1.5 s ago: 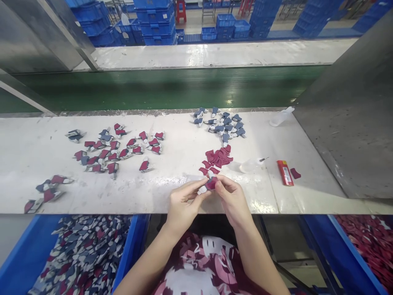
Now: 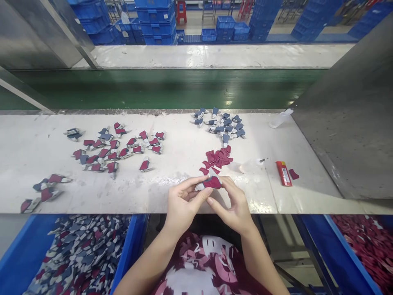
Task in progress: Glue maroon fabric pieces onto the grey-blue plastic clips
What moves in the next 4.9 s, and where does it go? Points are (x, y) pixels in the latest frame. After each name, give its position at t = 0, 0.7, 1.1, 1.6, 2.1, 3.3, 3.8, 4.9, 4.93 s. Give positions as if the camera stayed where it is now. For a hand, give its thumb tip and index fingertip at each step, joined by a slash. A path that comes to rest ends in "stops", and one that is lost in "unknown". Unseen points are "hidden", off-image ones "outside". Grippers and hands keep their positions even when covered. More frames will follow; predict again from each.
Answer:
grey-blue clip with maroon fabric: (211, 183) (200, 188) (195, 181) hidden hidden hidden hidden hidden hidden
clear glue bottle with nozzle: (249, 166) (249, 166) (249, 166) (249, 166) (261, 187) (223, 177) (224, 177) (221, 180) (221, 180)
grey-blue plastic clip: (196, 115) (196, 115) (196, 115) (196, 115) (193, 106) (199, 170) stops
left hand: (212, 189)/(209, 178) (199, 190)/(200, 186) (192, 184)/(193, 180) (146, 127)/(152, 125) (193, 114)/(198, 110) (196, 174)/(198, 171) stops
right hand: (209, 196)/(209, 174) (206, 188)/(199, 184) (196, 182)/(193, 178) (240, 171)/(240, 167) (243, 180)/(261, 175) (213, 173)/(214, 167) (213, 173)/(214, 167) (212, 176)/(212, 172) (211, 176)/(211, 172)

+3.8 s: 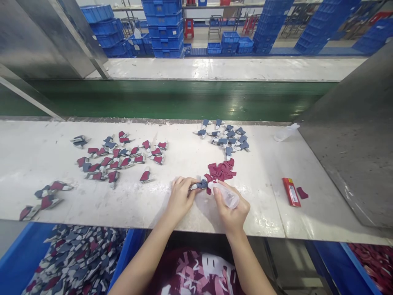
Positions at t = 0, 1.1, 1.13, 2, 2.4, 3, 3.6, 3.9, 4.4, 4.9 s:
clear glue bottle with nozzle: (227, 195) (224, 197) (224, 197) (225, 195) (254, 181) stops
maroon fabric piece: hidden hidden hidden hidden hidden hidden (219, 171) (216, 174) (201, 186) (203, 185)
right hand: (216, 189)/(217, 183) (214, 192)/(214, 188) (214, 192)/(214, 188) (217, 189)/(218, 184) (246, 181)/(265, 180) (214, 174)/(219, 170) (219, 171)/(216, 172) (218, 174)/(214, 173) (201, 183)/(204, 184) (202, 185)/(203, 189)

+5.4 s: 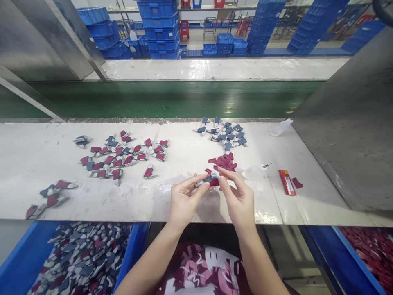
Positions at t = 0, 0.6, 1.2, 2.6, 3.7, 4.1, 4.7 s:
grey-blue plastic clip: (209, 179) (218, 183) (219, 184) (215, 192) (208, 192) hidden hidden
maroon fabric piece: (214, 182) (223, 188) (221, 192) (214, 187) (209, 190) hidden hidden
grey-blue plastic clip: (201, 129) (201, 129) (201, 129) (201, 129) (201, 129) (201, 129) (201, 137)
left hand: (211, 183)/(208, 174) (218, 189)/(217, 177) (219, 190)/(216, 179) (208, 187)/(212, 187) (206, 184)/(208, 190) (159, 153)/(164, 150) (198, 139)/(200, 141)
right hand: (219, 178)/(215, 171) (231, 184)/(220, 176) (224, 188)/(221, 176) (211, 196)/(215, 184) (211, 193)/(207, 197) (234, 181)/(232, 179) (239, 177)/(253, 164)

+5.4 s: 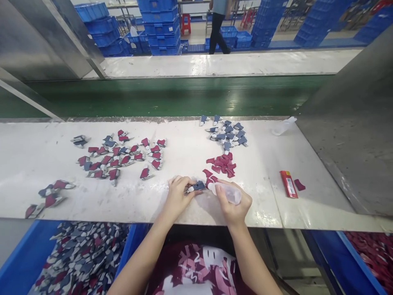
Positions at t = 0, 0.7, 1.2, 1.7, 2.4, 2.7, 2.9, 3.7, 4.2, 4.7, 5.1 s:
clear glue bottle with nozzle: (228, 193) (226, 191) (230, 195) (222, 195) (226, 194) (263, 180) (261, 174) (253, 171) stops
maroon fabric piece: hidden hidden hidden hidden hidden hidden hidden (231, 172) (202, 184) stops
right hand: (217, 187)/(218, 183) (215, 185)/(216, 181) (223, 187)/(221, 186) (213, 188)/(212, 187) (219, 186)/(220, 181) (253, 177)/(268, 173) (253, 172)/(273, 170) (229, 174)/(230, 170) (208, 181)/(206, 176) (202, 183)/(201, 183) (203, 184)/(201, 182)

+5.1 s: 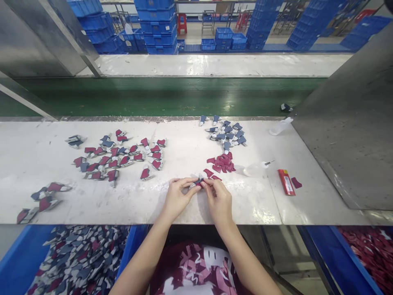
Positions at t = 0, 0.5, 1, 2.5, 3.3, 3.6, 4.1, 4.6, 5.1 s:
grey-blue plastic clip: (198, 182) (198, 181) (206, 186) (209, 187) (210, 192) (208, 195) (206, 186) hidden hidden
maroon fabric piece: (202, 184) (201, 184) (210, 189) (210, 190) (210, 197) (209, 192) (209, 187) hidden hidden
left hand: (200, 187)/(199, 180) (200, 185)/(200, 181) (206, 190)/(206, 183) (208, 193)/(210, 186) (207, 189)/(212, 189) (209, 188)/(210, 194) (203, 185)/(205, 187) (156, 156)/(160, 156) (154, 111)/(151, 111)
right hand: (205, 183)/(202, 182) (205, 183)/(204, 177) (215, 186)/(207, 178) (213, 186)/(211, 181) (216, 193)/(207, 189) (214, 194)/(206, 195) (211, 196)/(216, 171) (219, 188)/(213, 170) (240, 176)/(240, 167)

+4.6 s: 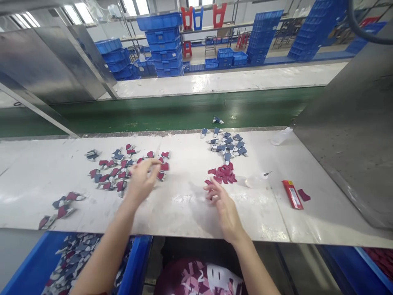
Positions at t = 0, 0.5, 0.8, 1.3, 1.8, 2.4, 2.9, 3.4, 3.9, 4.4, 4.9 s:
clear glue bottle with nozzle: (255, 180) (255, 180) (255, 180) (256, 192) (277, 207) (231, 208) (227, 207) (232, 208) (231, 210) (225, 208) (226, 206)
grey-blue plastic clip: (217, 120) (217, 120) (217, 120) (207, 119) (202, 194) stops
left hand: (159, 168)/(163, 168) (159, 128)/(157, 128) (196, 126)/(193, 123) (202, 123)/(202, 121) (206, 187)/(212, 185) (196, 199)/(197, 197) stops
right hand: (217, 200)/(212, 181) (240, 188)/(240, 179) (240, 187)/(248, 172) (246, 189)/(254, 180) (262, 199)/(271, 192) (215, 203)/(222, 197) (213, 200)/(219, 196) (218, 202)/(223, 199) (215, 202)/(220, 202) (210, 202)/(214, 199) (211, 200)/(216, 198)

